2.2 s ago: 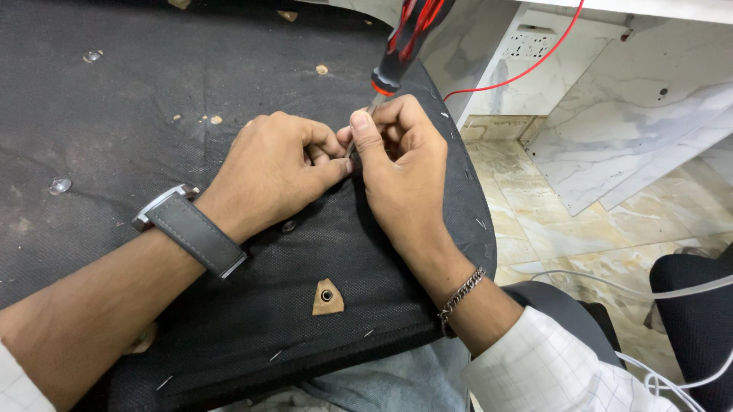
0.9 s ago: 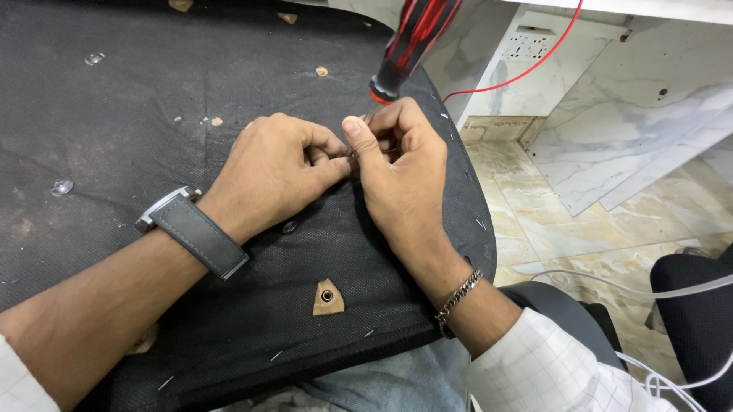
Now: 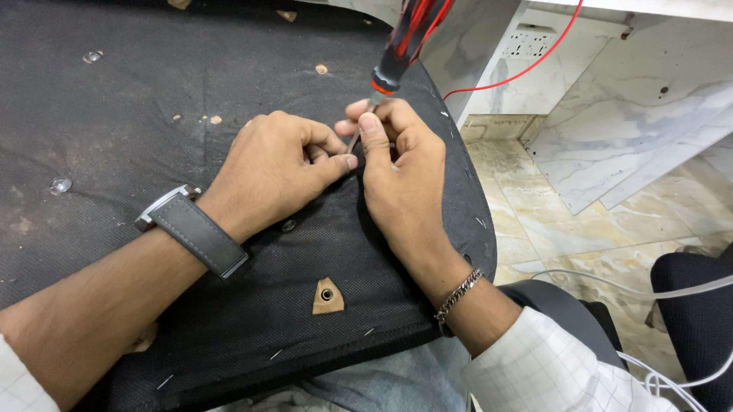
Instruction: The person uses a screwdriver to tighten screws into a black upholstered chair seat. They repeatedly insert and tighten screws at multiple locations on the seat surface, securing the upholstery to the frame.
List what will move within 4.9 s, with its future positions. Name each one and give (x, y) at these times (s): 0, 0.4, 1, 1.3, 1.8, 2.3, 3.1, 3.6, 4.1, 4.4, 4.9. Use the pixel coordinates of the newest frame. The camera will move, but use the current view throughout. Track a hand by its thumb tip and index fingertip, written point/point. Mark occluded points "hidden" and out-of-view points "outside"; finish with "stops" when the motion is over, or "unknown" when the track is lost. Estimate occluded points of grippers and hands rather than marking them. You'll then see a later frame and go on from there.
red and black screwdriver: (391, 69) (395, 74) (382, 68) (392, 73) (377, 75) (381, 69) (379, 78) (391, 68) (377, 67) (390, 70) (381, 74)
right hand: (364, 114)/(353, 124) (364, 116)/(353, 116) (360, 121)/(352, 124) (352, 119)/(367, 135) (346, 120)/(356, 135) (362, 115)/(356, 115) (345, 124)/(358, 137) (358, 121)/(352, 121) (351, 117)/(349, 121) (354, 116)/(354, 123) (359, 118)/(345, 109)

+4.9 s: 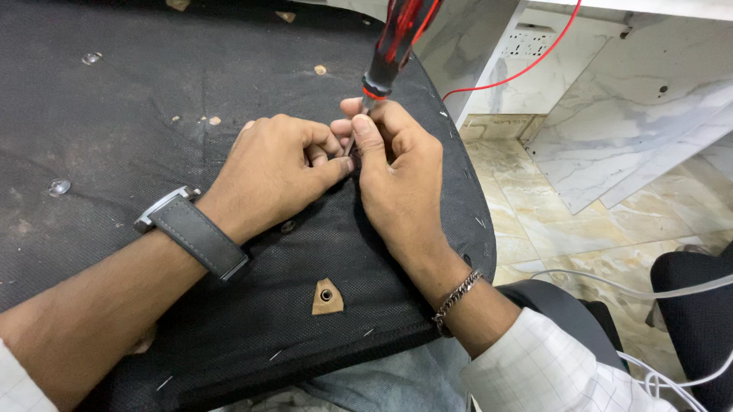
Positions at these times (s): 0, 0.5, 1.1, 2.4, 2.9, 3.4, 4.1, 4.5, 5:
red and black screwdriver: (381, 74) (401, 75) (390, 72) (387, 73) (382, 67) (392, 68) (405, 79) (391, 75) (366, 65)
left hand: (344, 165)/(331, 175) (346, 164)/(336, 169) (345, 163)/(337, 171) (347, 165)/(335, 172) (353, 165)/(339, 169) (358, 168)/(349, 170) (344, 176)/(333, 161) (337, 193)/(328, 135) (338, 179)/(333, 145)
right hand: (359, 118)/(345, 110) (363, 114)/(356, 114) (359, 116)/(353, 116) (356, 116)/(363, 133) (362, 115)/(358, 123) (366, 115)/(360, 111) (358, 113)/(367, 120) (357, 127)/(348, 127) (349, 127)/(346, 118)

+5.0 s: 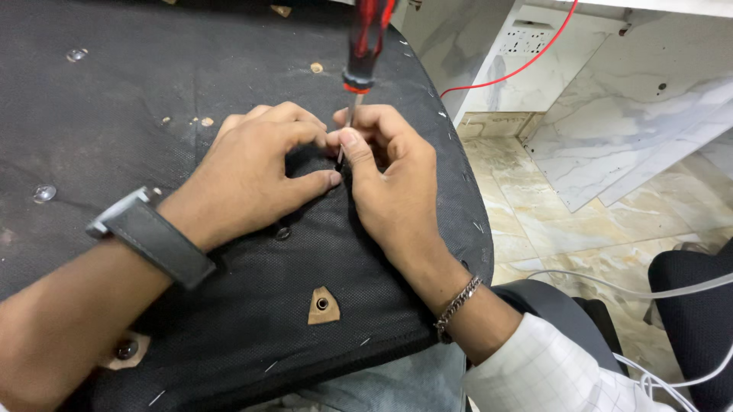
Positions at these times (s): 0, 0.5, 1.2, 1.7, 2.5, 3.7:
red and black screwdriver: (361, 69) (393, 72) (392, 74) (392, 73) (391, 73) (400, 77)
left hand: (333, 184)/(328, 150) (342, 172)/(334, 161) (343, 176)/(333, 167) (342, 175)/(333, 161) (347, 177)/(339, 167) (349, 183)/(343, 165)
right hand: (344, 132)/(341, 122) (363, 123)/(350, 113) (360, 119)/(351, 119) (364, 121)/(348, 121) (358, 122)/(359, 135) (368, 119)/(358, 120)

